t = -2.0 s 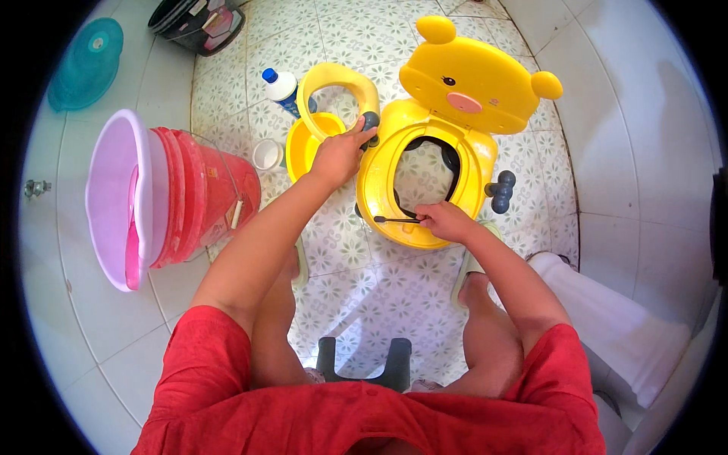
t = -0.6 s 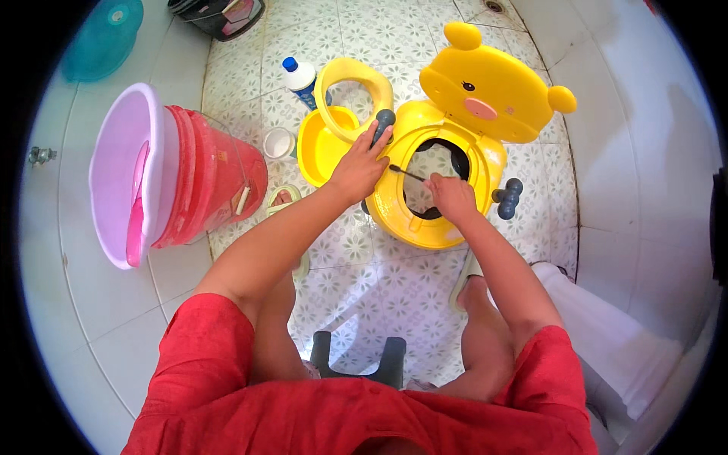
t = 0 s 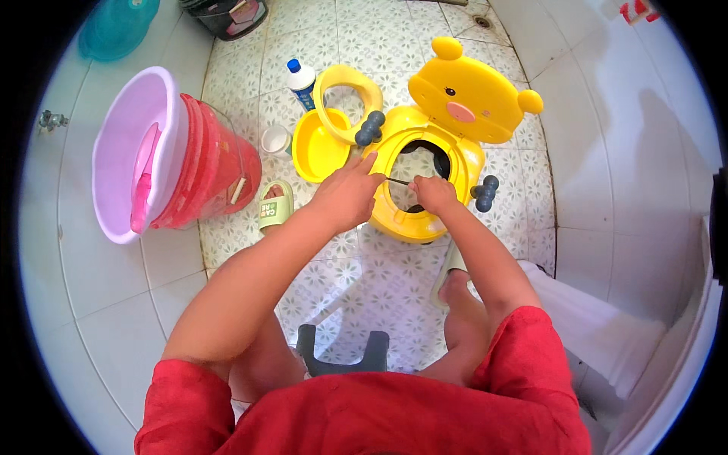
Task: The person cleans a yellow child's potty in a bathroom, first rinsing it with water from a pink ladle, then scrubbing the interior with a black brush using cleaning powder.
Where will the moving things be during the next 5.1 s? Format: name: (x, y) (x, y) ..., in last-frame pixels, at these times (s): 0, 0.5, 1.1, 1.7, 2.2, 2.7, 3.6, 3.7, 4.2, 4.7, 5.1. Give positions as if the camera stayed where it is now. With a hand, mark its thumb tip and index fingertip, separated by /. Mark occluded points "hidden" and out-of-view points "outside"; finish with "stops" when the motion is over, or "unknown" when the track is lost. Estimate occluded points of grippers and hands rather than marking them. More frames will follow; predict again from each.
black toothbrush-style brush: (399, 181) (393, 182) (389, 183) (390, 191) (389, 181) (391, 167) (390, 171) (389, 171) (385, 176) (383, 182) (388, 168)
left hand: (367, 197)/(380, 173) (370, 196)/(377, 177) (360, 183)/(366, 164) (360, 169)/(366, 153) (366, 173)/(373, 154) (365, 171)/(372, 153) (366, 189)/(376, 173) (366, 188)/(376, 173) (371, 188)/(380, 171) (365, 169)/(376, 146) (366, 169)/(377, 146)
right hand: (410, 186)/(416, 187) (403, 188)/(409, 189) (403, 186)/(410, 189) (406, 188)/(412, 191) (405, 185)/(410, 188) (402, 172)/(408, 176) (404, 179)/(410, 183) (403, 178)/(409, 182) (398, 185)/(401, 184) (400, 178)/(406, 182) (398, 175)/(405, 179)

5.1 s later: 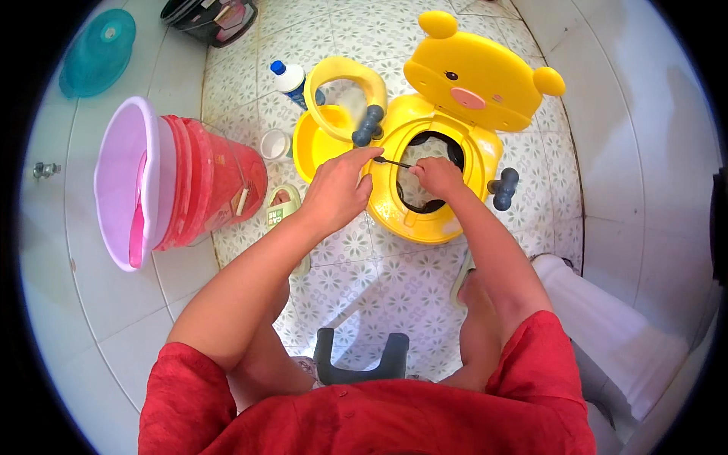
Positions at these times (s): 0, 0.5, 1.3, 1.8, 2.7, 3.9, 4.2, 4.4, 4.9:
black toothbrush-style brush: (399, 164) (401, 162) (400, 190) (418, 157) (406, 198) (411, 203) (419, 214) (414, 208) (420, 216)
left hand: (366, 175)/(377, 147) (367, 176)/(378, 149) (364, 177)/(374, 150) (369, 177)/(375, 154) (369, 204)/(370, 165) (381, 220)/(366, 165) (381, 219)/(367, 164) unknown
right hand: (410, 172)/(419, 174) (409, 171)/(414, 176) (417, 188)/(423, 193) (421, 171)/(424, 178) (418, 215)/(418, 205) (432, 225)/(424, 211) (438, 229)/(431, 218) (433, 222)/(426, 212) (436, 228)/(430, 218)

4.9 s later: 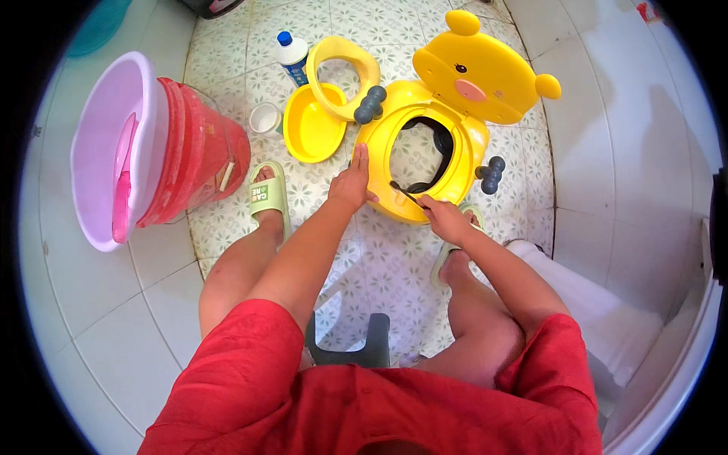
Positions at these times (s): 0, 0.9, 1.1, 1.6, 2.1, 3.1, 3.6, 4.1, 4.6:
black toothbrush-style brush: (411, 197) (404, 189) (413, 199) (410, 195) (405, 189) (405, 186) (401, 208) (406, 210) (402, 204)

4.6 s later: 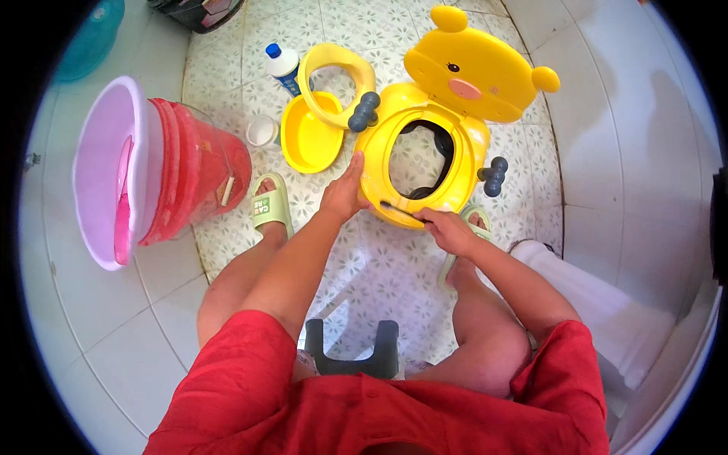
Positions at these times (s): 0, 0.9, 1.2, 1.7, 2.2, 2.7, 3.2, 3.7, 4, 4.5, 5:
black toothbrush-style brush: (404, 212) (387, 188) (393, 191) (393, 189) (391, 186) (393, 191) (392, 198) (394, 200) (392, 204) (403, 211) (405, 211)
right hand: (426, 224)/(416, 213) (406, 202)/(398, 189) (415, 209)/(405, 195) (416, 208)/(403, 194) (411, 203)/(401, 190) (411, 210)/(402, 198) (415, 215)/(404, 202) (419, 216)/(407, 203) (415, 221)/(404, 207) (427, 228)/(414, 212) (433, 224)/(416, 210)

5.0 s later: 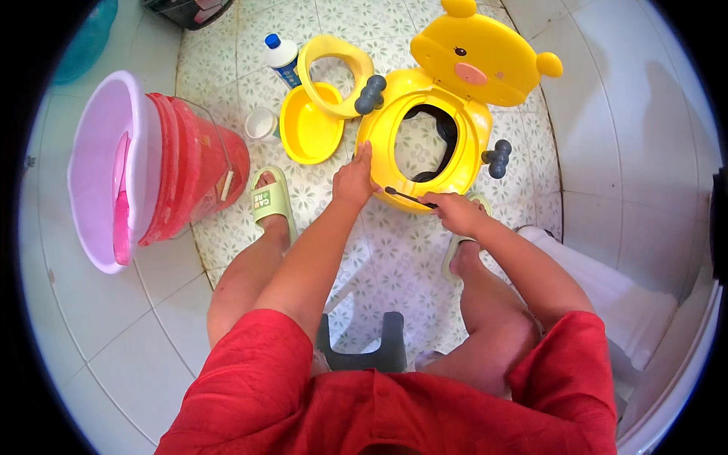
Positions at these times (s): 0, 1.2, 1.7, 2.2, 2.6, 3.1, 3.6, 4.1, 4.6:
black toothbrush-style brush: (409, 198) (413, 200) (419, 204) (418, 201) (407, 188) (393, 178) (393, 159) (400, 170) (403, 172)
right hand: (438, 210)/(421, 196) (442, 214)/(426, 201) (448, 216)/(431, 203) (447, 209)/(429, 198) (436, 197)/(418, 185) (422, 191)/(407, 178) (418, 178)/(402, 160) (429, 186)/(412, 172) (435, 185)/(416, 172)

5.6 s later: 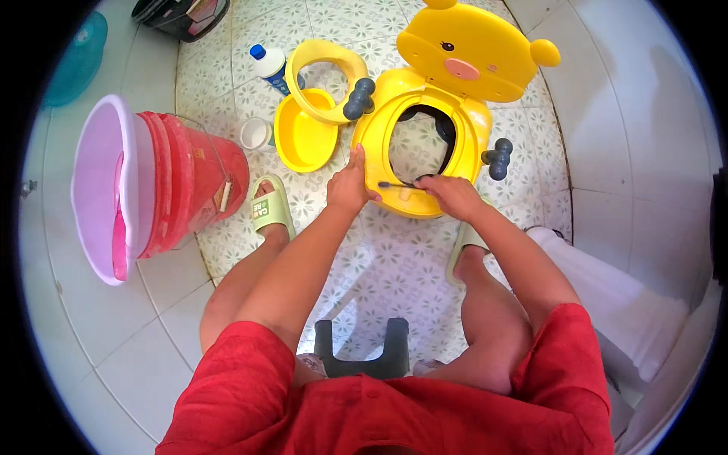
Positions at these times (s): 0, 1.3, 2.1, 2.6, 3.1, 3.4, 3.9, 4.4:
black toothbrush-style brush: (404, 185) (397, 182) (405, 190) (412, 201) (403, 156) (411, 188) (415, 192) (404, 170)
right hand: (432, 197)/(422, 191) (427, 189)/(411, 178) (436, 197)/(418, 186) (439, 205)/(426, 195) (424, 169)/(417, 160) (431, 198)/(423, 190) (437, 202)/(428, 194) (425, 186)/(412, 170)

